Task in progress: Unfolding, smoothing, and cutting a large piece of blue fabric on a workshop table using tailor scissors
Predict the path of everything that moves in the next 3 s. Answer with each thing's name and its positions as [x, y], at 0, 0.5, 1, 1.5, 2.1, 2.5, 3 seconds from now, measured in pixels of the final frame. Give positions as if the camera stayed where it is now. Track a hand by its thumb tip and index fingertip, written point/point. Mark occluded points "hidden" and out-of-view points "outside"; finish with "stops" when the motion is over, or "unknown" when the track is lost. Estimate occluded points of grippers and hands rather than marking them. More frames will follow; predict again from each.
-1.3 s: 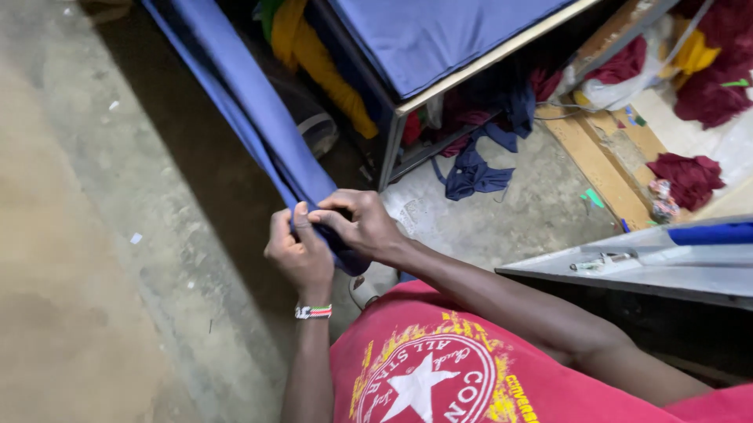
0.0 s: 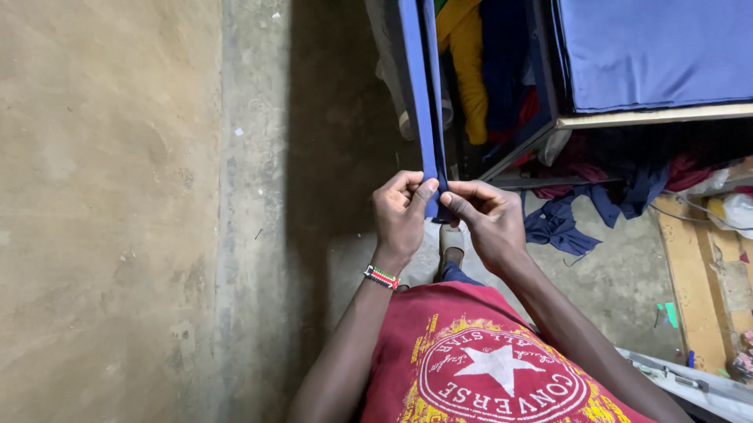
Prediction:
long folded blue fabric: [424, 100] [420, 96] [429, 77] [434, 68] [431, 34] [439, 22] [457, 15]
left hand: [433, 179]/[429, 182] [438, 176]/[437, 186] [437, 166]/[442, 179] [442, 159]/[448, 175] [450, 138]/[449, 151] [458, 113]/[450, 121] [493, 103]/[487, 122]
right hand: [442, 197]/[443, 187] [440, 192]/[444, 188] [446, 181]/[450, 179] [451, 177]/[452, 168] [464, 127]/[449, 121] [459, 109]/[454, 110] [463, 167]/[479, 130]

